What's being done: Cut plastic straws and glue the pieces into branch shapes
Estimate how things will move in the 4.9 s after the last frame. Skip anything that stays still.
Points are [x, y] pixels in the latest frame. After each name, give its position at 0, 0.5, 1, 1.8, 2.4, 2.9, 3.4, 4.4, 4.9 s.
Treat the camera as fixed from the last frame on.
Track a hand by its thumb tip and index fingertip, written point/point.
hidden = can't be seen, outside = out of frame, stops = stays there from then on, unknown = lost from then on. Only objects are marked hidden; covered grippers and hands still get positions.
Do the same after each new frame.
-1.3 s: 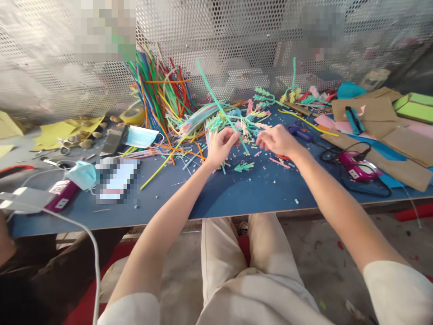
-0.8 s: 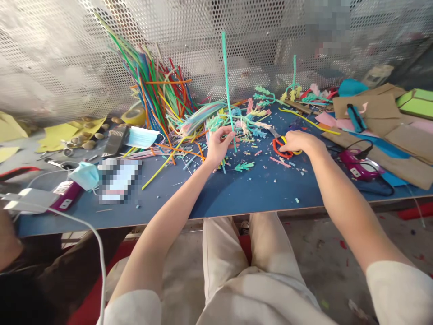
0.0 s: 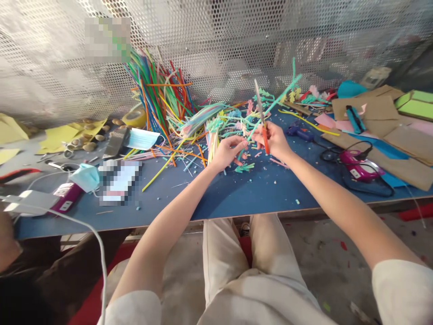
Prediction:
long teal pipe cleaner: [272, 107] [278, 99] [238, 83] [245, 92] [267, 97] [249, 98] [244, 118] stops
orange and yellow scissors: [263, 125] [277, 114] [264, 133] [257, 142] [255, 143] [252, 142] [273, 120] [269, 126] [267, 125]
left hand: [251, 142]/[246, 144] [252, 151]/[249, 151] [233, 133]/[232, 137] [237, 133]/[237, 138] [234, 134]/[235, 137] [233, 134]/[235, 137] [233, 129]/[230, 134] [253, 135]/[251, 138] [252, 132]/[249, 135]
right hand: [250, 134]/[258, 133] [258, 125]/[267, 126] [254, 141]/[266, 139] [248, 152]/[263, 149] [247, 155]/[255, 152] [244, 156]/[256, 150] [259, 125]/[269, 129] [254, 125]/[258, 131] [253, 128]/[260, 133]

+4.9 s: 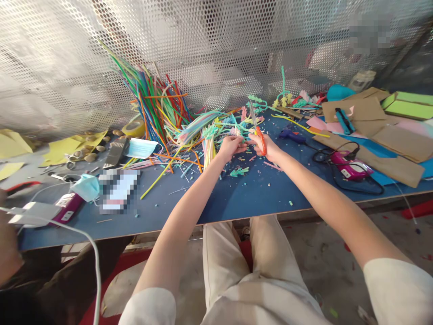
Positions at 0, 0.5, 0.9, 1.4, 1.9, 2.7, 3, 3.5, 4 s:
long teal pipe cleaner: [238, 125] [266, 109] [257, 105] [265, 110] [266, 110] [263, 109] [219, 99] [243, 98] [239, 112]
orange and yellow scissors: [258, 131] [256, 129] [252, 132] [259, 126] [260, 127] [259, 130] [256, 137] [249, 147] [247, 146]
left hand: [246, 138]/[243, 140] [243, 140]/[241, 145] [232, 148]/[231, 150] [243, 151]/[239, 155] [243, 151]/[242, 153] [240, 148]/[241, 152] [229, 137]/[231, 140] [231, 142]/[234, 146] [230, 141]/[233, 146]
right hand: [245, 134]/[253, 138] [243, 140]/[253, 138] [239, 144]/[250, 141] [242, 140]/[255, 139] [243, 139]/[255, 138] [244, 139]/[255, 139] [248, 148]/[262, 142] [243, 158]/[252, 155] [239, 159]/[251, 154]

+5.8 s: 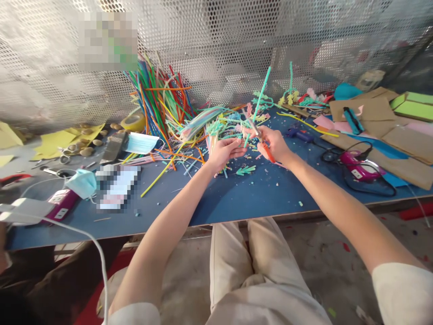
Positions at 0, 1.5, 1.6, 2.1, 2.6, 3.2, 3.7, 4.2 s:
long teal pipe cleaner: [258, 104] [253, 91] [256, 98] [247, 125] [250, 129] [249, 131] [269, 120] [265, 124]
orange and yellow scissors: [261, 139] [255, 144] [255, 144] [258, 131] [273, 133] [268, 124] [265, 127] [274, 118]
left hand: [243, 139]/[243, 143] [238, 137]/[238, 142] [238, 138]/[239, 143] [238, 135]/[237, 139] [237, 133]/[237, 139] [236, 145]/[239, 146] [241, 141]/[242, 146] [245, 139]/[245, 144]
right hand: [255, 147]/[251, 138] [249, 152]/[254, 151] [248, 154]/[253, 152] [249, 142]/[260, 142] [271, 136]/[280, 136] [255, 135]/[262, 135] [251, 137]/[257, 136] [255, 133]/[264, 132]

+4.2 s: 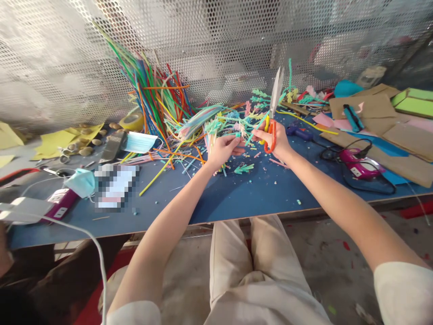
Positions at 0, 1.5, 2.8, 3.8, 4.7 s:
long teal pipe cleaner: [262, 122] [253, 99] [235, 116] [247, 128] [245, 126]
orange and yellow scissors: [271, 116] [254, 139] [254, 138] [262, 127] [268, 121]
left hand: [243, 137]/[243, 143] [231, 127]/[234, 137] [233, 127]/[235, 138] [249, 140]/[248, 150] [248, 142]/[248, 147]
right hand: [252, 131]/[261, 130] [244, 149]/[255, 145] [242, 148]/[255, 146] [247, 141]/[257, 133] [250, 136]/[259, 132]

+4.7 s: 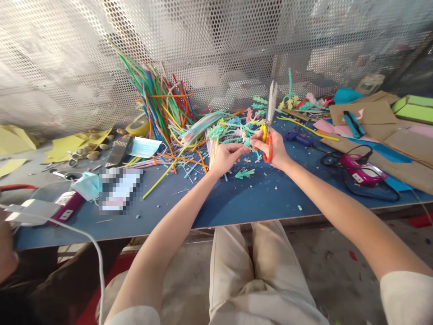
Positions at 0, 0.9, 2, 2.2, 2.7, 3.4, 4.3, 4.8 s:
orange and yellow scissors: [268, 127] [263, 130] [258, 134] [256, 136] [256, 135] [258, 134] [263, 133] [257, 142]
left hand: [249, 148]/[249, 153] [251, 148]/[250, 160] [251, 161]/[251, 145] [250, 159]/[249, 146] [251, 159]/[247, 140] [249, 155]/[246, 151] [249, 150]/[248, 157] [233, 136]/[236, 142]
right hand: [250, 142]/[260, 138] [247, 148]/[256, 142] [246, 152]/[254, 145] [244, 153]/[253, 147] [244, 151]/[255, 145] [245, 148]/[255, 143] [248, 144]/[258, 140] [251, 155]/[263, 148]

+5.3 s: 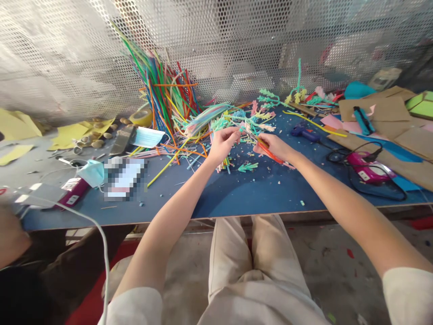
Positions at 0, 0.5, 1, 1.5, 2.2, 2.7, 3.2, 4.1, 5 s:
orange and yellow scissors: [258, 141] [258, 142] [261, 132] [271, 134] stops
dark blue glue gun: [305, 134] [305, 134] [305, 134] [305, 134] [305, 134] [305, 134] hidden hidden [273, 144]
small teal pipe cleaner piece: hidden hidden [240, 127] [244, 129] [252, 141] [262, 162] stops
left hand: [241, 132]/[240, 141] [242, 132]/[242, 141] [241, 129]/[242, 137] [244, 131]/[244, 140] [257, 146]/[254, 152] [249, 154]/[247, 155] [243, 174]/[238, 169] [240, 166]/[235, 167] [240, 166]/[234, 166]
right hand: [250, 153]/[261, 148] [247, 153]/[261, 148] [251, 139]/[264, 140] [273, 136]/[276, 134] [259, 144]/[252, 145] [270, 150]/[266, 152] unknown

